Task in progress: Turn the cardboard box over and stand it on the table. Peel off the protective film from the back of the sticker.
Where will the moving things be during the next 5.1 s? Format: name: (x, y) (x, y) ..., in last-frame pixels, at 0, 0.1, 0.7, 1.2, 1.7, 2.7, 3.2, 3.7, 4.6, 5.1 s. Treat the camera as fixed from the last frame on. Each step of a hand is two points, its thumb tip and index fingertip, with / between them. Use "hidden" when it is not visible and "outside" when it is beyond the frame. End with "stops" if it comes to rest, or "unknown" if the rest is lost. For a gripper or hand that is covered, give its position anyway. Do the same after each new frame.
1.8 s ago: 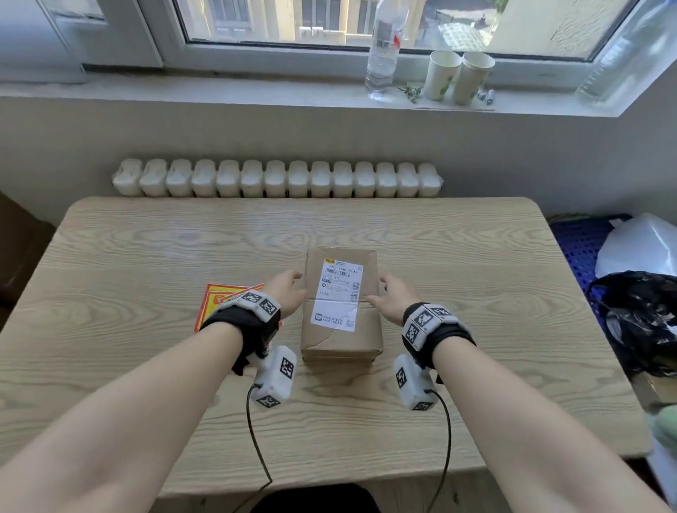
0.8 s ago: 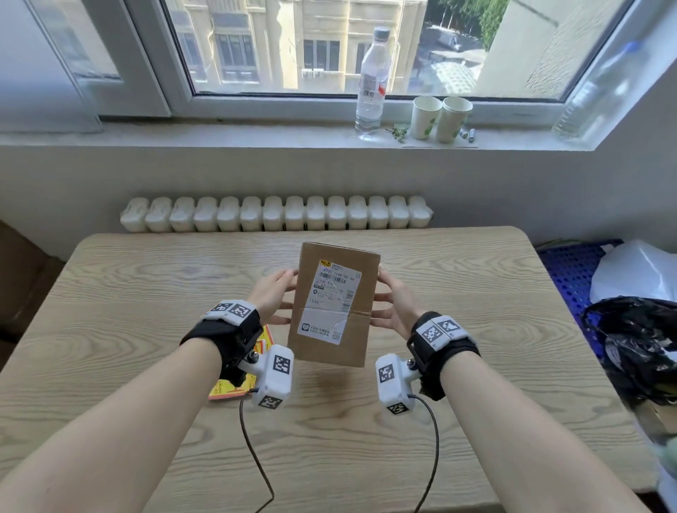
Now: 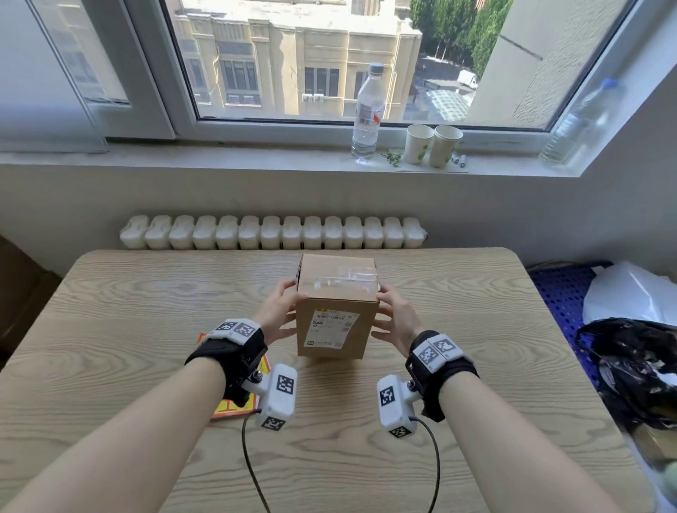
yellow and red fragile sticker: (233, 406) (233, 406) (233, 406) (233, 406) (233, 406) (227, 388) (230, 389) (222, 380) (196, 347) (195, 349)
left hand: (305, 296)/(304, 284) (307, 304)/(304, 288) (304, 312)/(296, 292) (205, 316)/(216, 298) (157, 368)/(178, 352) (197, 427)/(216, 407) (197, 434)/(214, 408) (197, 400)/(214, 387) (203, 301)/(201, 317) (204, 301)/(204, 318)
right hand: (379, 296)/(364, 288) (378, 300)/(364, 287) (375, 298)/(371, 290) (314, 282)/(322, 263) (220, 350)/(233, 329) (238, 399)/(259, 375) (246, 393)/(263, 380) (237, 377)/(238, 372) (207, 325)/(194, 305) (206, 309)/(202, 312)

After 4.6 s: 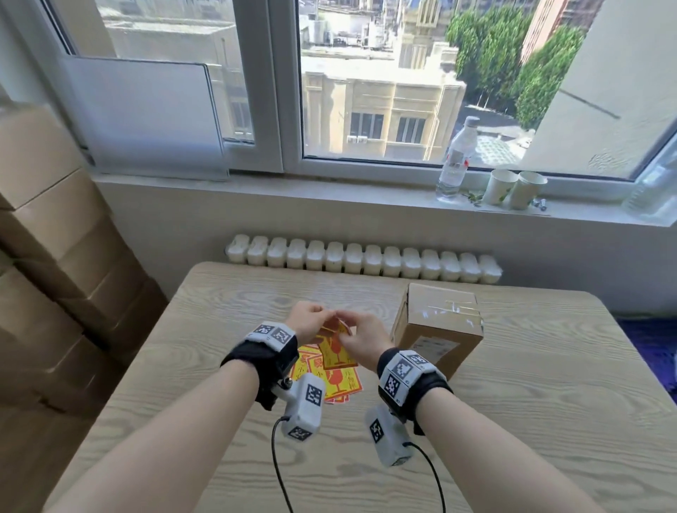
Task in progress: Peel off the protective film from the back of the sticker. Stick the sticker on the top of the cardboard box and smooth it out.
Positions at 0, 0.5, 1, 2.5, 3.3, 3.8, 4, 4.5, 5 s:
yellow and red fragile sticker: (336, 347) (334, 349) (339, 346) (258, 332) (274, 346) (315, 325) (334, 327) (411, 291) (447, 293)
white backing film: hidden hidden hidden (338, 339) (301, 399) (316, 406) stops
left hand: (334, 309)/(336, 322) (335, 309)/(339, 323) (339, 315)/(339, 324) (253, 321)/(249, 325) (262, 339)/(263, 342) (310, 309)/(313, 311) (334, 302)/(333, 303) (388, 283)/(369, 278) (419, 295)/(421, 304)
right hand: (337, 331)/(324, 312) (334, 317)/(330, 319) (339, 319)/(337, 320) (355, 335)/(351, 339) (327, 373)/(326, 371) (318, 340)/(329, 329) (353, 322)/(353, 322) (435, 291)/(434, 293) (469, 291)/(469, 294)

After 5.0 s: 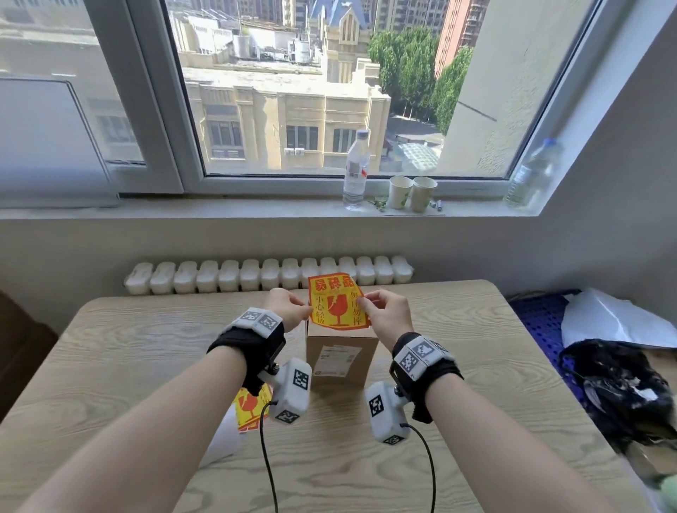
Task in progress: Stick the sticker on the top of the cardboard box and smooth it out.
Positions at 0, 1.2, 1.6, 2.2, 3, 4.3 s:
left hand: (312, 307)/(312, 316) (317, 314)/(316, 324) (320, 314)/(318, 324) (320, 306)/(308, 300) (335, 308)/(330, 289) (334, 320)/(329, 295)
right hand: (358, 296)/(359, 300) (361, 305)/(363, 314) (361, 307)/(364, 315) (372, 297)/(378, 295) (337, 307)/(336, 289) (339, 324)/(338, 299)

